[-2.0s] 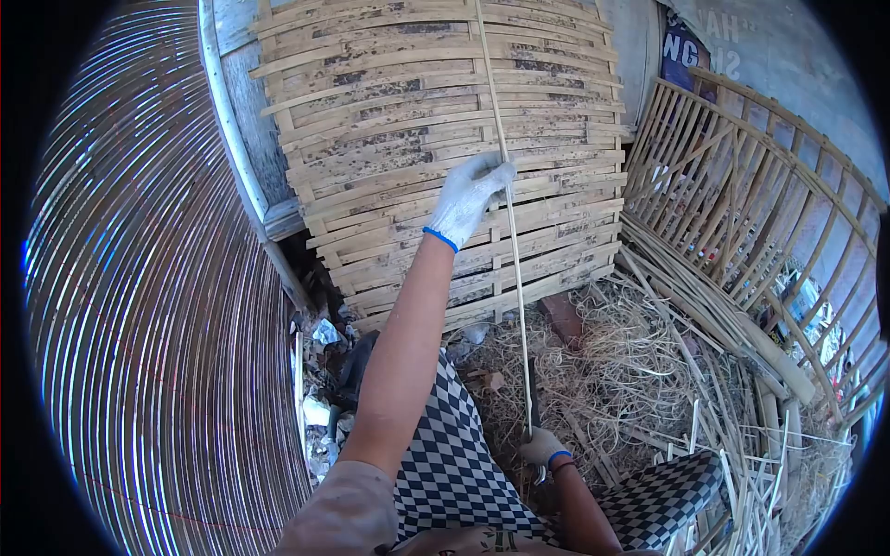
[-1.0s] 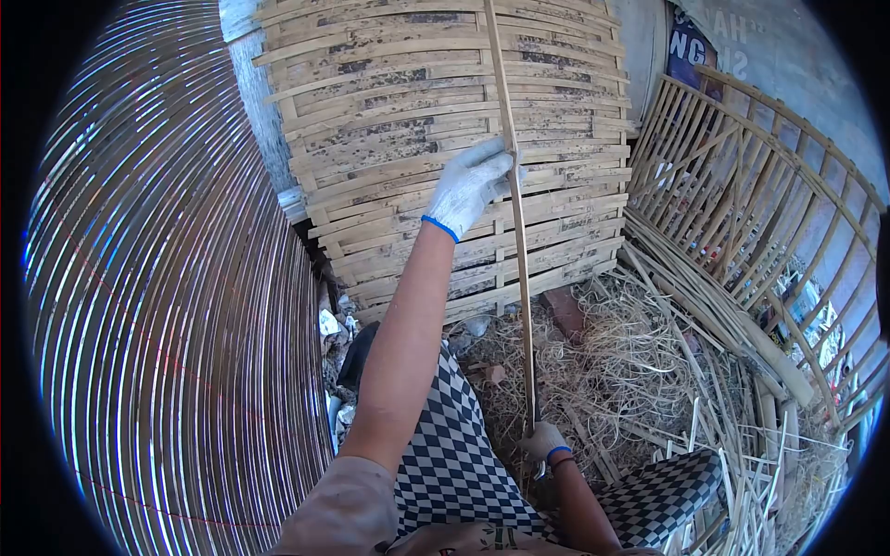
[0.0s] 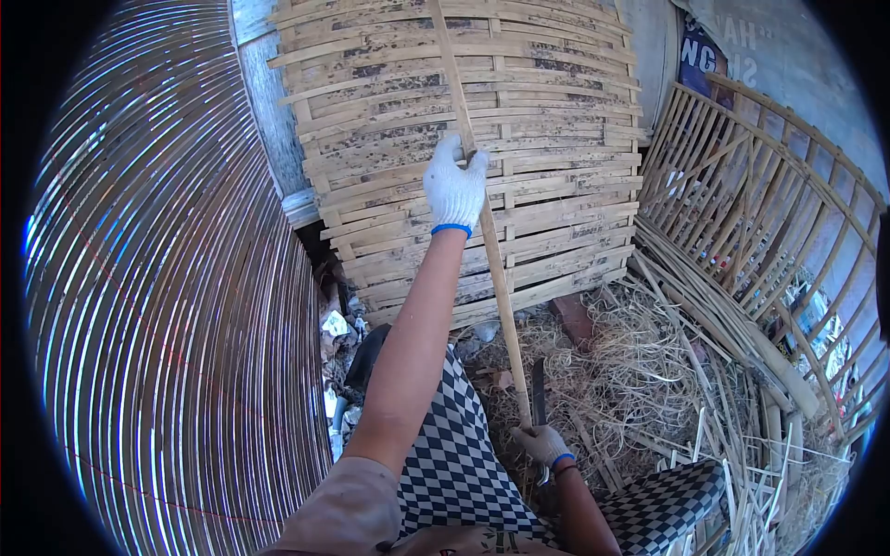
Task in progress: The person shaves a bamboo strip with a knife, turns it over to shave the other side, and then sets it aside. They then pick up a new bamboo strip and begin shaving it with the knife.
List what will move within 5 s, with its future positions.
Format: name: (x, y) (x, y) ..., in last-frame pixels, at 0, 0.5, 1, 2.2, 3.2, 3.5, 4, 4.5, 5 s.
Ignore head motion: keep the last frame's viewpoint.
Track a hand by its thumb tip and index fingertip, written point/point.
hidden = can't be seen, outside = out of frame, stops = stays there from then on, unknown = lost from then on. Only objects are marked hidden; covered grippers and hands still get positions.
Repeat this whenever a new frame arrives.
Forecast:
long tan bamboo strip: (484, 211) (465, 223) (476, 245) (462, 222) (474, 257) (471, 254) (472, 262) (471, 268) (456, 211)
left hand: (480, 154)/(465, 144) (467, 172)/(461, 176) (482, 177)/(442, 154) (468, 124)/(449, 91) (484, 175)/(465, 145) (478, 174)/(461, 146) (487, 186)/(469, 154) (502, 241)/(488, 207) (503, 258)/(488, 227)
right hand: (514, 433)/(522, 442) (511, 443)/(520, 448) (509, 434)/(519, 438) (497, 413)/(503, 429) stops

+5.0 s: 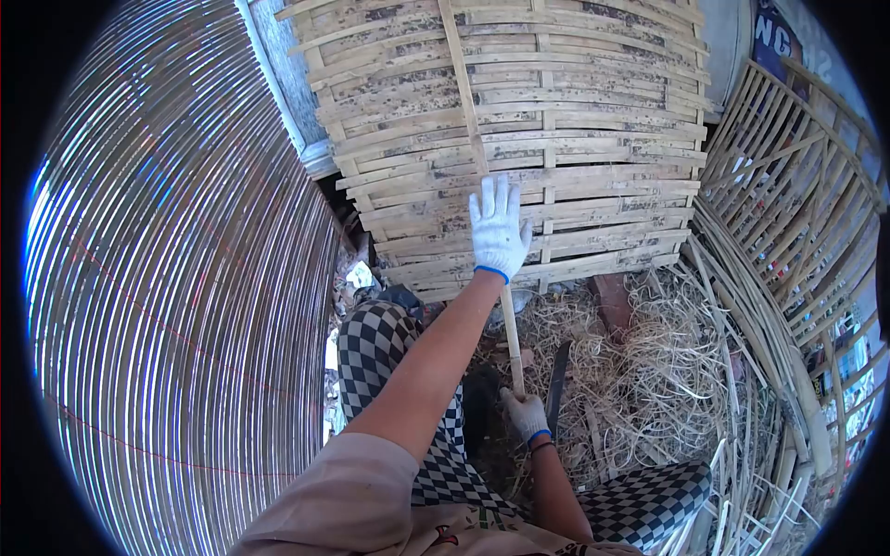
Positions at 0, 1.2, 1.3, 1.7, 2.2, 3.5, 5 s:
long tan bamboo strip: (481, 164) (493, 214) (494, 211) (492, 197) (479, 182) (481, 211) (484, 203)
left hand: (529, 223)/(514, 185) (537, 292)/(526, 258) (538, 292)/(527, 258) (532, 189)/(504, 143) (497, 72)/(479, 32) (485, 137)/(481, 86) (485, 92)/(472, 56)
right hand: (503, 391)/(506, 409) (505, 386)/(507, 403) (505, 385)/(506, 402) (506, 391)/(511, 409) (492, 399)/(499, 417) (496, 428)/(502, 442) (506, 425)/(512, 441)

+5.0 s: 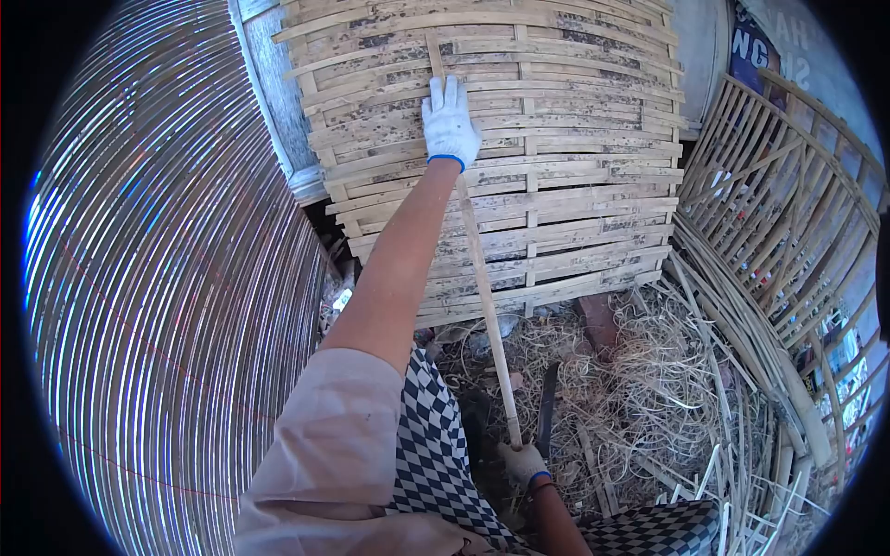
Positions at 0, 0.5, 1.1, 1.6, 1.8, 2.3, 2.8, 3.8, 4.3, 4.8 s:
long tan bamboo strip: (471, 229) (481, 247) (512, 225) (525, 216) (516, 214) (543, 211) (544, 213) (499, 72) (521, 103) (538, 93)
left hand: (472, 120)/(460, 84) (469, 144)/(437, 116) (513, 142)/(525, 148) (519, 153)/(545, 156) (509, 145)/(535, 153) (544, 176)/(557, 168) (542, 171)/(556, 166) (532, 69)/(540, 70) (530, 92)/(531, 89) (549, 87)/(549, 88)
right hand: (499, 446)/(506, 462) (504, 457)/(512, 471) (518, 453)/(525, 469) (502, 459)/(504, 473) (509, 455)/(503, 472) (547, 456)/(511, 456) (551, 461)/(508, 460) (566, 428)/(585, 421) (526, 422)/(528, 423) (525, 418)/(526, 421)

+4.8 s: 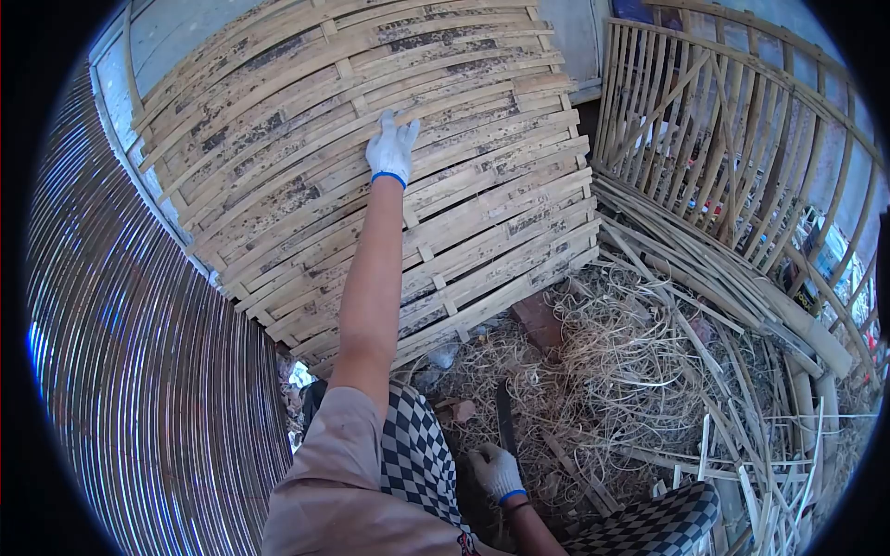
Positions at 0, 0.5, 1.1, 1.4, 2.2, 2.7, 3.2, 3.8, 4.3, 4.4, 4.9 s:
long tan bamboo strip: (380, 125) (363, 129) (372, 129) (382, 124) (385, 122) (383, 124) (373, 130) (357, 135) (363, 133) (359, 132) (387, 128)
left hand: (387, 115)/(392, 114) (380, 115)/(384, 117) (379, 118)/(391, 121) (381, 115)/(389, 122) (379, 121)/(389, 113) (386, 116)/(391, 121) (376, 123)/(388, 122) (351, 128)/(377, 126) (372, 121)/(384, 122) (381, 120)/(385, 123) (383, 116)/(390, 120)
right hand: (472, 453)/(477, 454) (472, 454)/(474, 460) (469, 455)/(472, 457) (468, 455)/(474, 458) (466, 456)/(472, 458) (465, 458)/(471, 460) (463, 458)/(469, 460) (457, 461)/(466, 463) stops

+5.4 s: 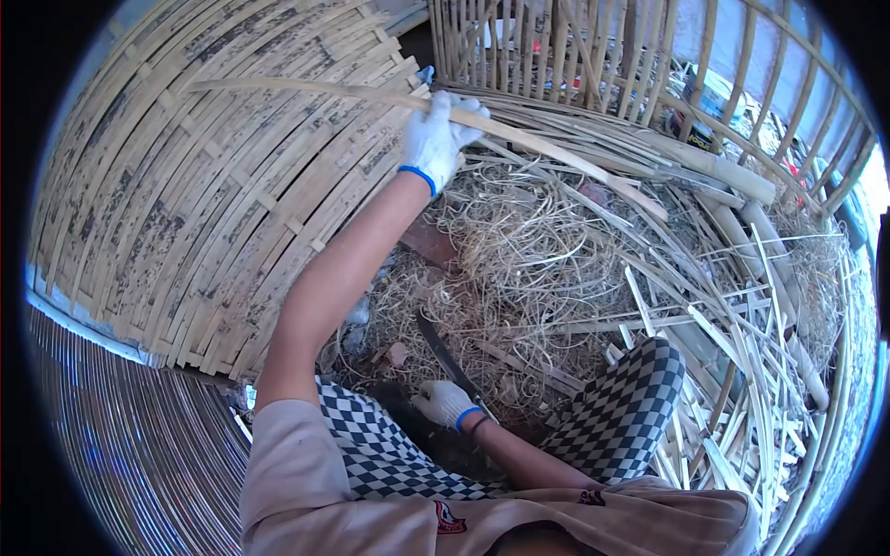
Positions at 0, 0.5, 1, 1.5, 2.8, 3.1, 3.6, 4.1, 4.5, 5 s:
long tan bamboo strip: (434, 107) (547, 57) (532, 185) (532, 185) (532, 185) (542, 189) (560, 197) (559, 188) (597, 208) (615, 177)
pale tapered bamboo strip: hidden hidden hidden hidden hidden (177, 301) (238, 288) (221, 288) (206, 296) (216, 295)
left hand: (443, 92)/(454, 99) (507, 37)/(491, 47) (328, 265)/(341, 231) (211, 394)/(210, 348) (192, 220)/(220, 191) (84, 303)/(95, 309) (106, 300)/(113, 303) (101, 297)/(114, 293) (99, 300)/(113, 299) (107, 301)/(118, 300)
right hand: (412, 399)/(423, 399) (415, 388)/(422, 387) (616, 315)/(622, 295) (733, 323)/(735, 319) unknown

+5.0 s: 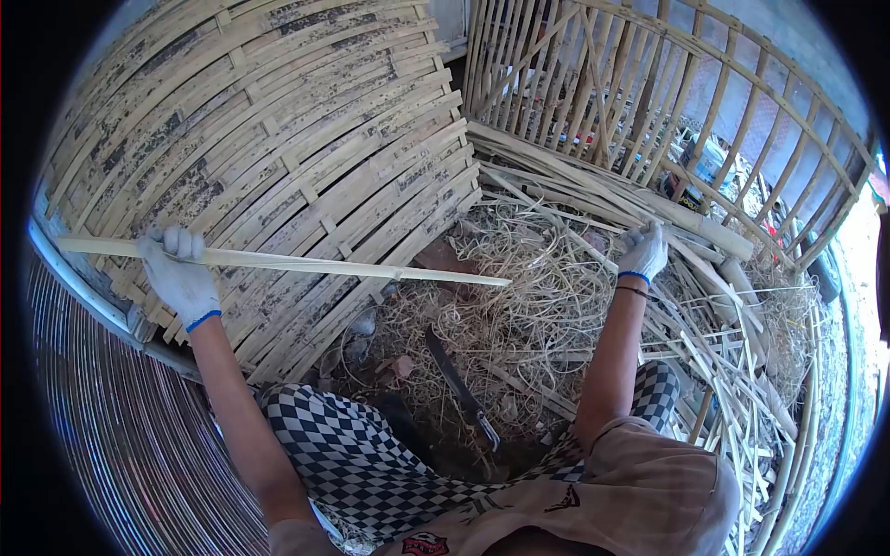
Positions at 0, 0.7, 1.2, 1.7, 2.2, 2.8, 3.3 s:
long dark-bladed knife: (459, 389) (459, 389) (458, 386) (470, 366) (472, 369) (468, 409) (469, 364)
pale tapered bamboo strip: (271, 261) (268, 258) (202, 226) (256, 172) (229, 191) (252, 162) (272, 155)
left hand: (146, 232)/(159, 236) (127, 253)/(155, 232) (60, 208)/(75, 193) (192, 83)/(198, 88) (125, 84)/(163, 62) (213, 60)/(215, 55) (232, 45)/(247, 53)
right hand: (655, 222)/(651, 224) (500, 295)/(504, 300) (466, 410)/(477, 397) (457, 389)/(471, 383) (449, 404)/(460, 405) (460, 437)/(462, 424) (472, 418)/(472, 398)

